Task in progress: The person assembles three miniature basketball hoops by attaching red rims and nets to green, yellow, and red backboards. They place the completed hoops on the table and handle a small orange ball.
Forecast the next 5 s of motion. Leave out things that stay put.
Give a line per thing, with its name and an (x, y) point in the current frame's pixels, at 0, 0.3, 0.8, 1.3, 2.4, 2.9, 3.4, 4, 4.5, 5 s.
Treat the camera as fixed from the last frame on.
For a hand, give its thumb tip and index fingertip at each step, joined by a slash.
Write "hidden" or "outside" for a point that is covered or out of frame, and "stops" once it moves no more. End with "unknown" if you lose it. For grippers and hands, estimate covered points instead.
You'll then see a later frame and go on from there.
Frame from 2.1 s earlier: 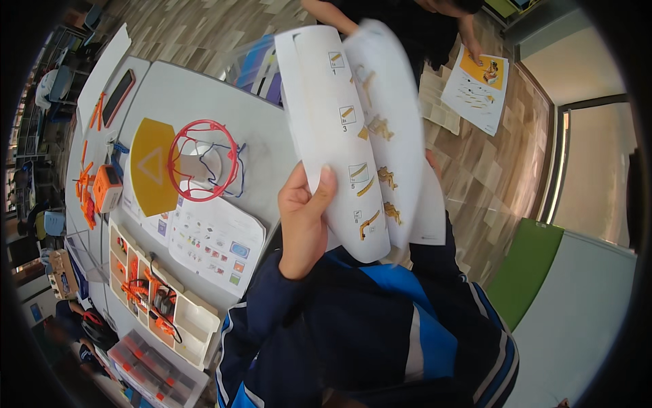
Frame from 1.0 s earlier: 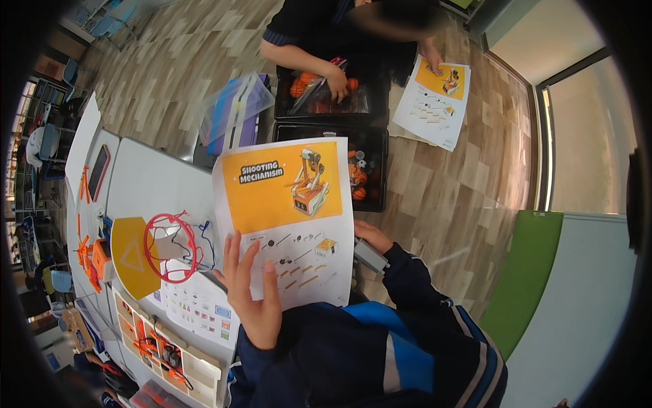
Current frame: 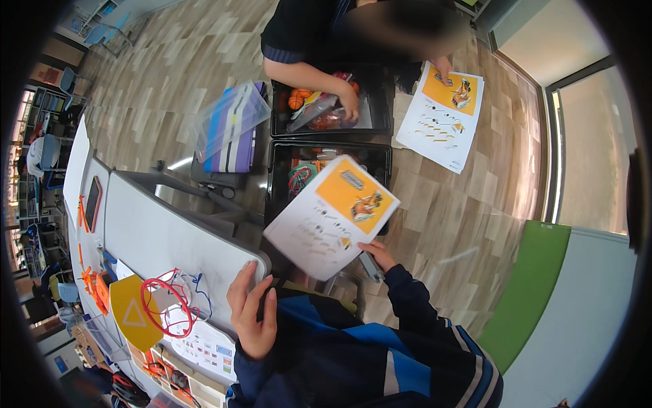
yellow and white Shooting Mechanism booklet: (332, 217) (373, 204) (394, 198) (399, 204) stops
small gray controller: (371, 265) (387, 256) (394, 248) (392, 250) (386, 247) stops
right hand: (359, 245)/(355, 243) (385, 234)/(382, 235) (398, 226)/(394, 231) (398, 230)/(392, 232) (395, 227)/(390, 233) stops

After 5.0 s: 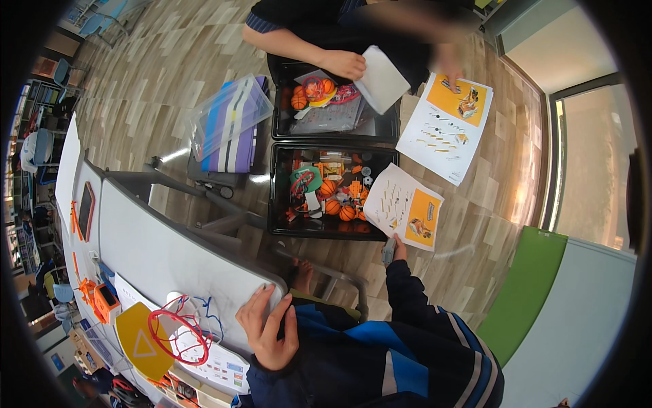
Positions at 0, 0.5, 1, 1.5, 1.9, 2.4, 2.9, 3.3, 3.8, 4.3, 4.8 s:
yellow and white Shooting Mechanism booklet: (404, 207) (401, 201) (401, 190) (399, 193) (392, 202) (381, 239) (377, 279) (353, 296) (333, 300) (215, 300) (158, 332)
small gray controller: (388, 251) (386, 252) (386, 242) (385, 245) (387, 263) (432, 301) (433, 331) (419, 346) (413, 342) (377, 304) (272, 353)
left hand: (290, 311)/(289, 299) (291, 311)/(291, 298) (291, 311)/(291, 298) (286, 311)/(287, 298) (289, 308)/(289, 296) (294, 314)/(275, 291) (288, 333)/(286, 321) (268, 342)/(268, 332) (269, 356)/(266, 346) (226, 387)/(218, 378) (212, 402)/(201, 391)
right hand: (395, 234)/(391, 233) (394, 230)/(384, 230) (394, 220)/(382, 220) (393, 222)/(387, 221) (390, 238)/(389, 234) (419, 278)/(413, 266) (421, 307)/(415, 292) (403, 320)/(396, 305) (409, 312)/(385, 292) (386, 264)/(370, 264) (263, 343)/(261, 324)

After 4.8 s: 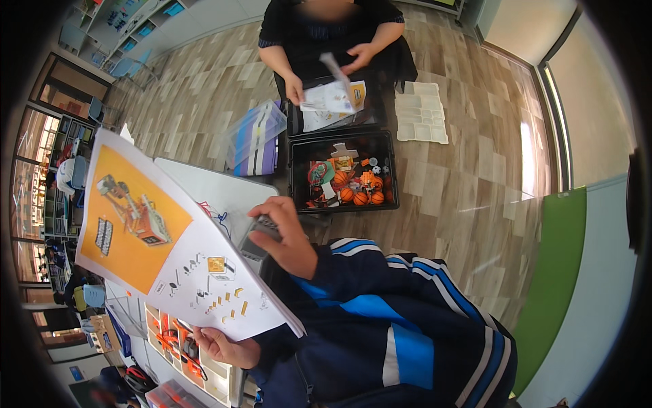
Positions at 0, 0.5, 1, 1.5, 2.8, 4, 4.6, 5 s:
yellow and white Shooting Mechanism booklet: (175, 245) (184, 246) (196, 235) (165, 256) (116, 183) (151, 208) stops
small gray controller: (259, 240) (232, 221) (232, 233) (232, 245) (227, 249) (227, 249) (227, 249) hidden
mini basketball hoop with yellow backboard: (208, 212) (208, 212) (208, 212) (208, 212) (208, 212) (198, 217) (113, 258) (135, 287)
white compartment tray of orange parts: (188, 352) (188, 352) (188, 352) (188, 352) (188, 352) (199, 339) (216, 353) (223, 359)
left hand: (203, 330)/(197, 320) (206, 329)/(200, 319) (208, 324)/(203, 314) (204, 330)/(197, 320) (228, 344)/(212, 332) (233, 395)/(220, 402) outside outside
right hand: (254, 235)/(254, 214) (229, 256)/(223, 218) (234, 252)/(225, 221) (238, 254)/(227, 224) (159, 151)/(154, 142) (202, 218)/(193, 209) (128, 253)/(123, 245) (143, 284)/(139, 278)

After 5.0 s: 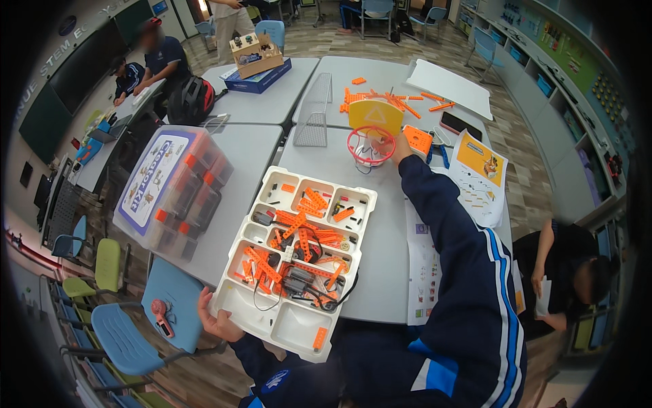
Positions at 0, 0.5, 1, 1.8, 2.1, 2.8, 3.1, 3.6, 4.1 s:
clear Creator Kit storage box: (173, 191) (173, 191) (173, 191) (174, 188) (176, 188) (160, 176) (155, 175) stops
left hand: (227, 312)/(212, 294) (233, 306)/(203, 292) (234, 304)/(218, 282) (195, 233)/(144, 235) (199, 228)/(150, 240) (170, 214)/(132, 224) (152, 217)/(117, 214) (145, 223)/(117, 214) (167, 203)/(156, 184)
right hand: (371, 142)/(373, 134) (400, 166)/(394, 151) (364, 238)/(368, 217) (374, 254)/(376, 221) (377, 248)/(374, 220) (391, 258)/(385, 231) (392, 265)/(385, 238) (396, 268)/(389, 242) (396, 267)/(388, 243)

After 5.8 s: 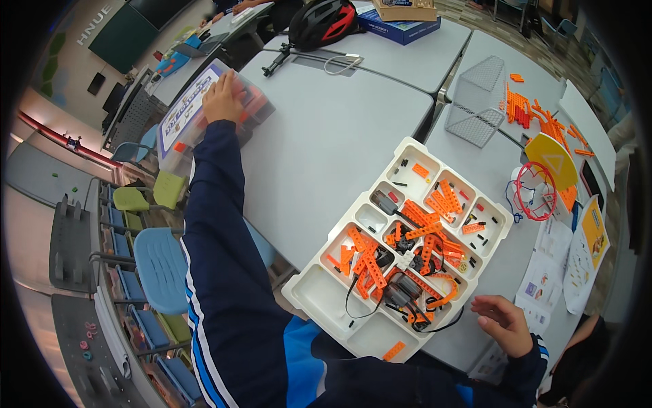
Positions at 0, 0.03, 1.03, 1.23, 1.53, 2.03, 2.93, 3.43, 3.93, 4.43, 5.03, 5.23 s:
left hand: (239, 93)/(229, 68) (240, 93)/(231, 69) (222, 102)/(211, 73) (233, 107)/(215, 78) (232, 103)/(222, 75) unknown
right hand: (481, 323)/(479, 301) (481, 323)/(478, 301) (479, 329)/(477, 307) (474, 327)/(472, 304) (473, 330)/(472, 306) (466, 329)/(464, 306) (475, 338)/(475, 317) (477, 350)/(481, 327) (483, 355)/(487, 334) unknown

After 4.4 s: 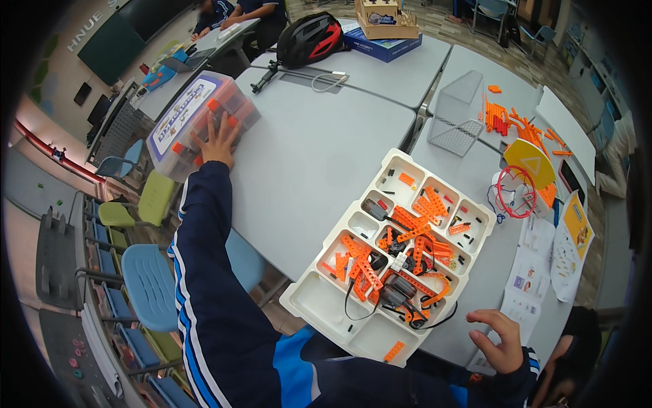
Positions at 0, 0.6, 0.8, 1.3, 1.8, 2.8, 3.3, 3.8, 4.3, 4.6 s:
white manual with purple cover picture: (529, 275) (529, 275) (529, 275) (529, 275) (516, 315) (519, 281) stops
black cable: (445, 318) (445, 318) (445, 318) (445, 318) (445, 318) (464, 314) (443, 300) stops
left hand: (232, 149)/(239, 123) (246, 153)/(246, 125) (281, 212)/(283, 183) (330, 268)/(328, 228) (318, 274)/(321, 234) (372, 292)/(387, 266) (392, 311)/(413, 287) (389, 307)/(404, 292) (385, 301)/(401, 292) (382, 307)/(393, 291)

